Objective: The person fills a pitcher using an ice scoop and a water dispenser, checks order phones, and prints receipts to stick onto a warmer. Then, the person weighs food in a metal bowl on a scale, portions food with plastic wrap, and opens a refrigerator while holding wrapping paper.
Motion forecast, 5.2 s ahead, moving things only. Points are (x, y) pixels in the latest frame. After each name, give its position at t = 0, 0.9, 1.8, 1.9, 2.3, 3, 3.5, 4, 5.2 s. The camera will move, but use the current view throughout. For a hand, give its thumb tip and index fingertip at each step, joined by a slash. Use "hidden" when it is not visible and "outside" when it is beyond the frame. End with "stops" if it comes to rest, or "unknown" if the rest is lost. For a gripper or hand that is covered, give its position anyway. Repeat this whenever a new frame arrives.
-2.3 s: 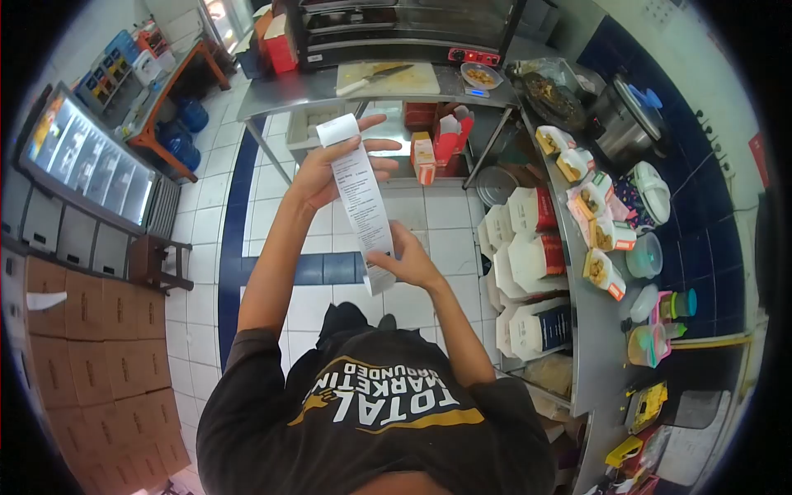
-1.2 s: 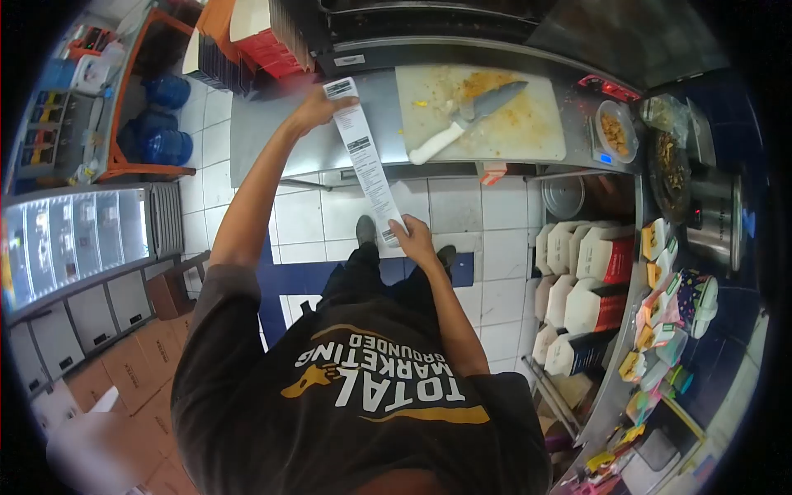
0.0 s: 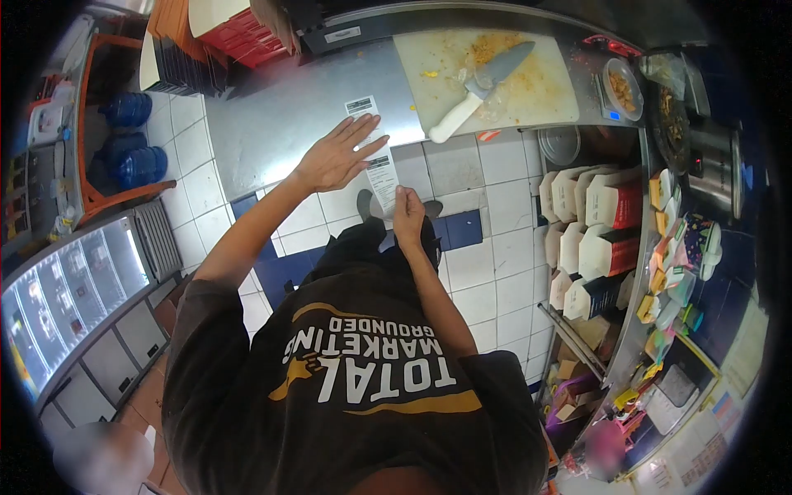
long white receipt strip: (380, 167) (557, 222) hidden hidden hidden hidden (424, 170) (374, 153) (400, 202)
left hand: (367, 162)/(385, 136) (527, 137)/(603, 124) unknown
right hand: (399, 188)/(392, 191) (577, 58)/(532, 73) unknown

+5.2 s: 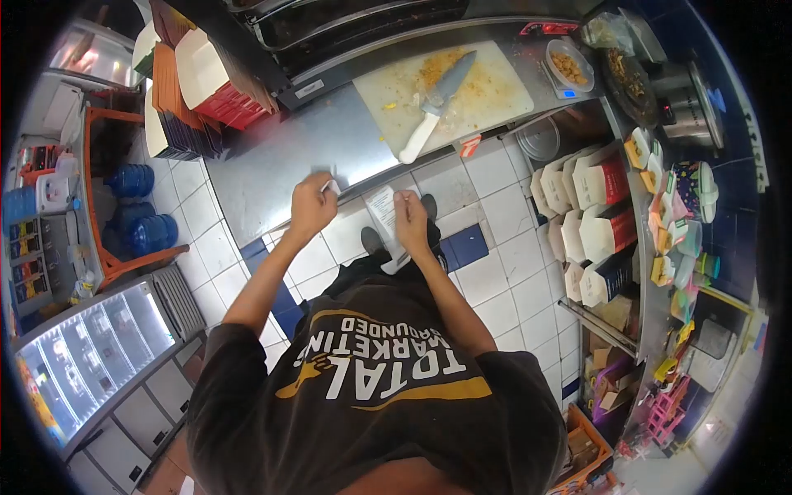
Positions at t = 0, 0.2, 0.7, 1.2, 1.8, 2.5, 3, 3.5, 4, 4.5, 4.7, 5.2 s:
long white receipt strip: (385, 220) (368, 221) (349, 185) (356, 171) (356, 165) (358, 161) (361, 203) (381, 215) (467, 168) hidden hidden hidden
white receipt with black header: hidden hidden hidden hidden hidden hidden (346, 134) (338, 151) (442, 112) hidden hidden hidden
curled white receipt slip: hidden hidden hidden (281, 109) (350, 216) (354, 208) (350, 206) (357, 206) (432, 74) hidden hidden hidden
left hand: (333, 199)/(339, 190) (348, 198)/(348, 204) (335, 162)/(339, 166) (257, 137)/(253, 130) (345, 192)/(355, 176) (344, 192)/(357, 177) (343, 192)/(361, 175) (341, 202)/(351, 182) (410, 83)/(421, 65) unknown
right hand: (395, 196)/(392, 198) (386, 183)/(384, 185) (368, 205)/(369, 206) (370, 190)/(372, 200) (372, 191)/(375, 198) (383, 194)/(379, 196) (368, 202)/(363, 200) (366, 177)/(370, 188) (461, 145)/(456, 141) unknown

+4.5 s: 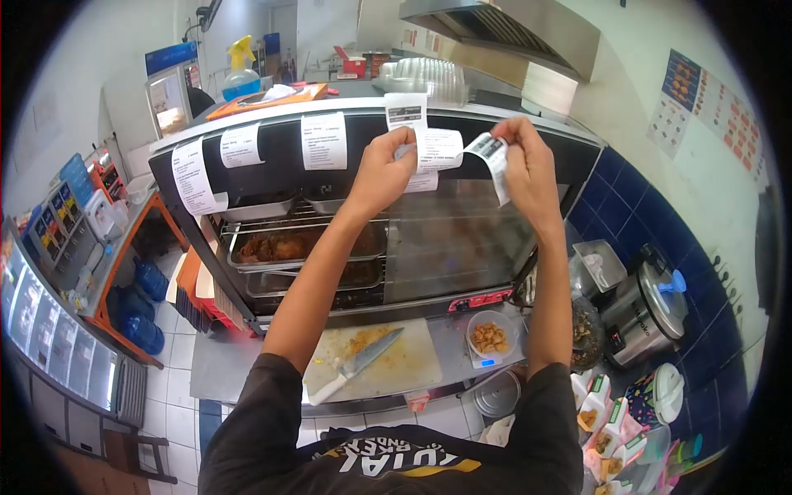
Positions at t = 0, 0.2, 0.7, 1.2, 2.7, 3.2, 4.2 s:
long white receipt strip: (493, 161) (464, 142) hidden hidden hidden hidden hidden
white receipt with black header: (408, 130) (411, 148) (404, 143) (401, 156) (430, 145) stops
curled white receipt slip: (438, 148) (437, 168) (430, 158) (410, 221) (491, 169) (501, 146) (487, 156)
left hand: (416, 149)/(419, 149) (418, 165)/(424, 166) (412, 156)/(418, 158) (372, 219)/(377, 206) (477, 220)/(495, 209) (474, 129)/(493, 113) (471, 136)/(487, 125)
right hand: (514, 146)/(499, 132) (480, 110)/(459, 100) (453, 119)/(437, 113) (428, 123)/(416, 115) (504, 133)/(502, 123) (516, 130)/(516, 116) (528, 129)/(524, 123)

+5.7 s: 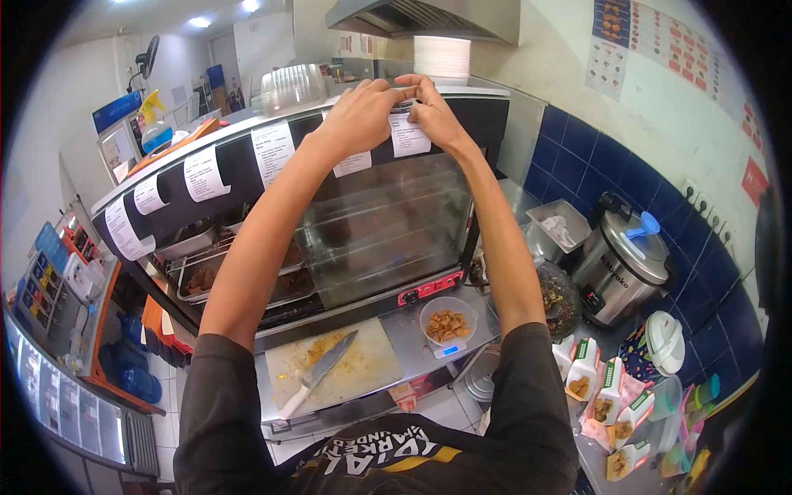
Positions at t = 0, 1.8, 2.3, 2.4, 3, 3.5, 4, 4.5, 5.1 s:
left hand: (373, 115)/(398, 97) (410, 471)/(438, 428) (113, 368)/(114, 364) (103, 350)/(101, 343) (127, 428)/(130, 432) (122, 276)/(124, 278) (139, 268)/(139, 270) (166, 188)/(167, 189) (186, 174)/(186, 176)
right hand: (413, 113)/(398, 83) (256, 425)/(257, 412) (186, 447)/(187, 444) (166, 432)/(163, 429) (51, 286)/(50, 288) (80, 210)/(79, 212) (165, 220)/(168, 220) (193, 219)/(196, 220) (201, 145)/(202, 145)

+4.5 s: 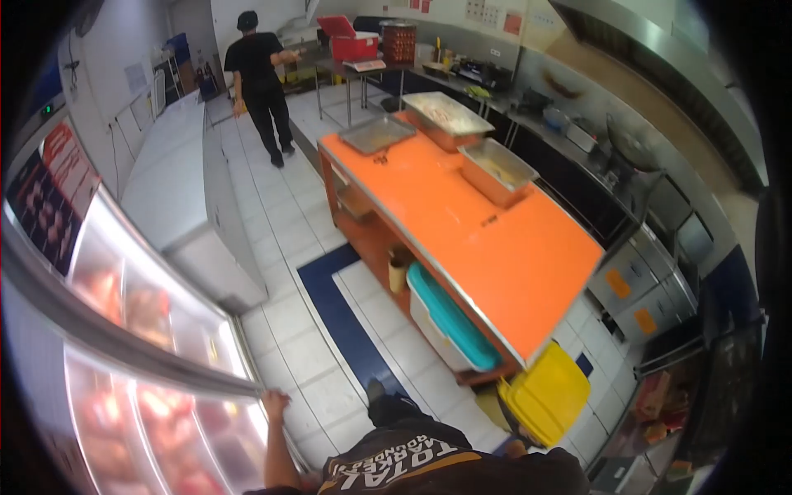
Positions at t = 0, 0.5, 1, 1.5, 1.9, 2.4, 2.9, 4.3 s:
left hand: (276, 391)/(281, 390) (269, 285)/(269, 291) (242, 172)/(243, 175) (238, 159)/(237, 163) (224, 115)/(225, 118) (217, 104)/(218, 105) (216, 83)/(217, 84) (192, 82)/(192, 83)
right hand: (498, 452)/(502, 448) (292, 191)/(293, 190) (287, 129)/(288, 131) (276, 122)/(277, 125) (276, 115)/(277, 117) (222, 51)/(222, 51) (221, 46)/(221, 46) (197, 67)/(196, 68)

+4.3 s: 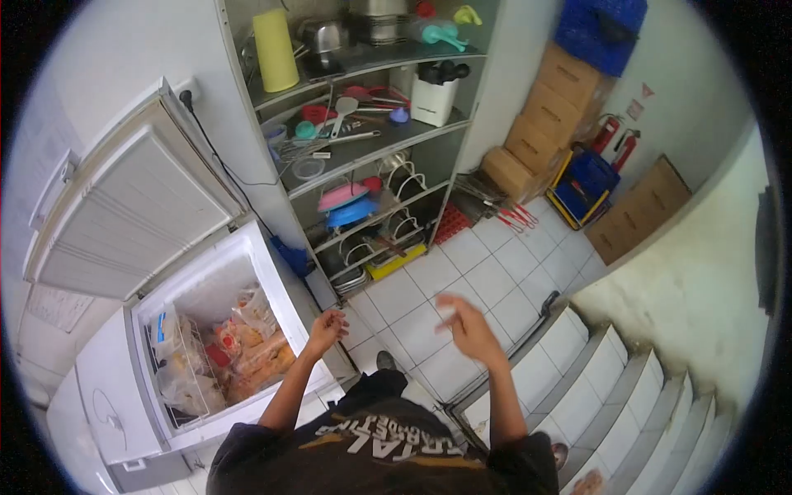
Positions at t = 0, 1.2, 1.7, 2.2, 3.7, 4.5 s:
stainless steel bowl: (324, 37) (325, 40) (323, 39) (322, 31) (318, 31) (377, 6)
left hand: (341, 317)/(345, 315) (365, 60)/(348, 47) (344, 65)/(329, 57) (342, 62)/(324, 59) (315, 37)/(317, 40) (382, 46)/(377, 48)
right hand: (452, 316)/(440, 300) (323, 41)/(320, 30) (317, 30)/(317, 16) (329, 45)/(324, 43) (324, 5)/outside (408, 80)/(407, 75)

